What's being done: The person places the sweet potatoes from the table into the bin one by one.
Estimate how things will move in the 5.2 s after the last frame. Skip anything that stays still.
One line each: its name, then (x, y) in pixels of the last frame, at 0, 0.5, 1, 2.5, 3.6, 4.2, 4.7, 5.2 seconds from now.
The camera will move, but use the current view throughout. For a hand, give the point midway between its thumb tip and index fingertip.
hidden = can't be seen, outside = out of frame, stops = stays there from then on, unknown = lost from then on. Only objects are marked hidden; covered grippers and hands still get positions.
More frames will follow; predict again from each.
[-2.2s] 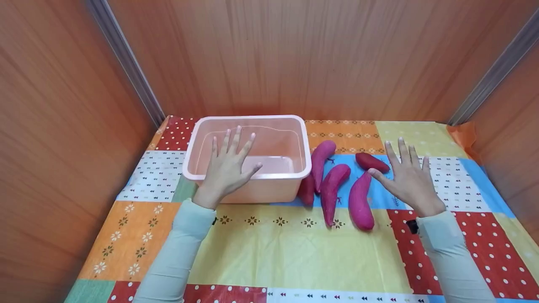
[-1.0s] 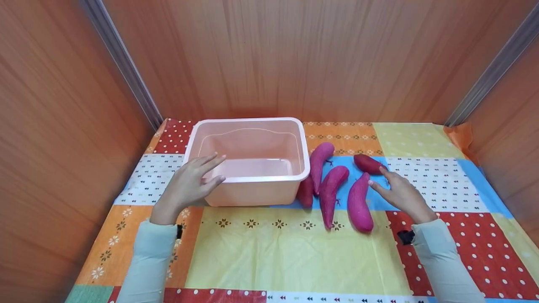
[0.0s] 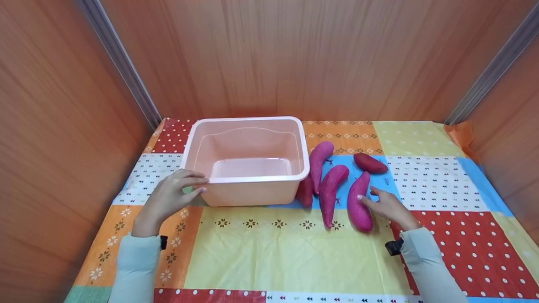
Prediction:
plump magenta sweet potato: (359, 204) (359, 203) (359, 203) (359, 204) (360, 197) (359, 188) (357, 180) (353, 173)
right hand: (360, 192) (355, 198) (355, 199) (357, 198) (357, 191) (357, 185) (356, 177) (352, 170)

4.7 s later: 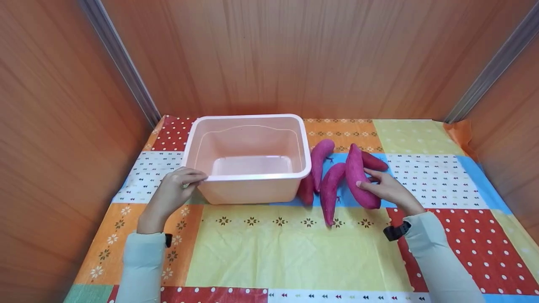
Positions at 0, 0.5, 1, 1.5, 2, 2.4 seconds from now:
plump magenta sweet potato: (357, 178) (354, 171) (349, 162) (342, 154) (332, 147) (327, 141)
right hand: (356, 175) (352, 168) (346, 159) (340, 151) (331, 144) (324, 140)

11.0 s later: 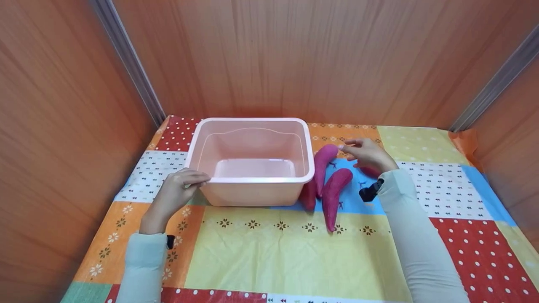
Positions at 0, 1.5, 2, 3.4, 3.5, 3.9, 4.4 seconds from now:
right hand: (339, 146) (347, 179) (342, 181) (332, 185) (332, 185) (336, 185) (343, 181)

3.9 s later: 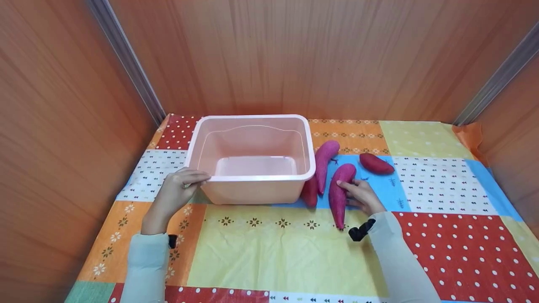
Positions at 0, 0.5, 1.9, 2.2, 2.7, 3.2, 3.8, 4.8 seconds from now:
curved tapered magenta sweet potato: (338, 192) (343, 190) (349, 177) (348, 173) (347, 166) (345, 161) (345, 154) (337, 145)
right hand: (338, 182) (345, 178) (348, 165) (347, 161) (343, 154) (341, 149) (340, 141) (330, 134)

